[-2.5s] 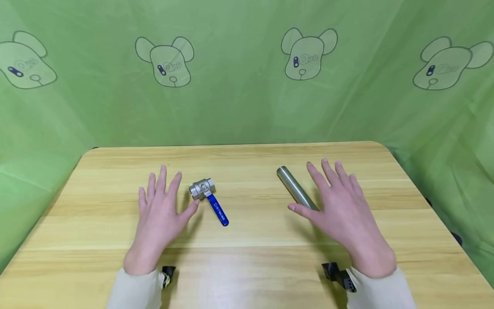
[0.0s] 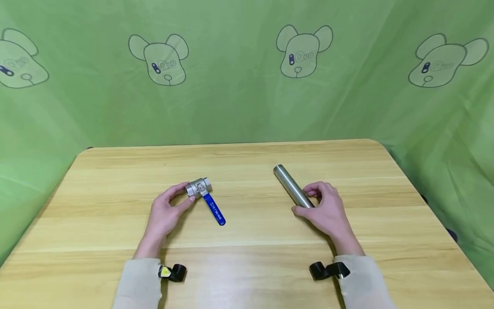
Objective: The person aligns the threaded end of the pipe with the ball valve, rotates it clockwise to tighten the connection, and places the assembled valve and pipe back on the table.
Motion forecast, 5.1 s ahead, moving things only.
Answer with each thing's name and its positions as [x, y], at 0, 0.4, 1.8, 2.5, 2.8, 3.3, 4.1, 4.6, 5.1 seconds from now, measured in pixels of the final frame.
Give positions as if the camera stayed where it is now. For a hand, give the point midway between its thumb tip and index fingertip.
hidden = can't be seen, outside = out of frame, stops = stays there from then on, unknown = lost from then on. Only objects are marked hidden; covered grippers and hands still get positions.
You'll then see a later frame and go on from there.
ball valve with blue handle: [201, 190] [201, 190] [198, 188] [199, 187] [212, 191] [215, 191] [220, 194] stops
threaded steel pipe: [293, 188] [293, 188] [292, 185] [286, 183] [280, 185] [263, 191] stops
left hand: [204, 190] [207, 190] [206, 187] [210, 186] [222, 190] [225, 190] [229, 190] [234, 193] [233, 192]
right hand: [310, 199] [310, 199] [310, 196] [309, 188] [305, 188] [291, 191] [291, 188] [295, 183] [294, 183]

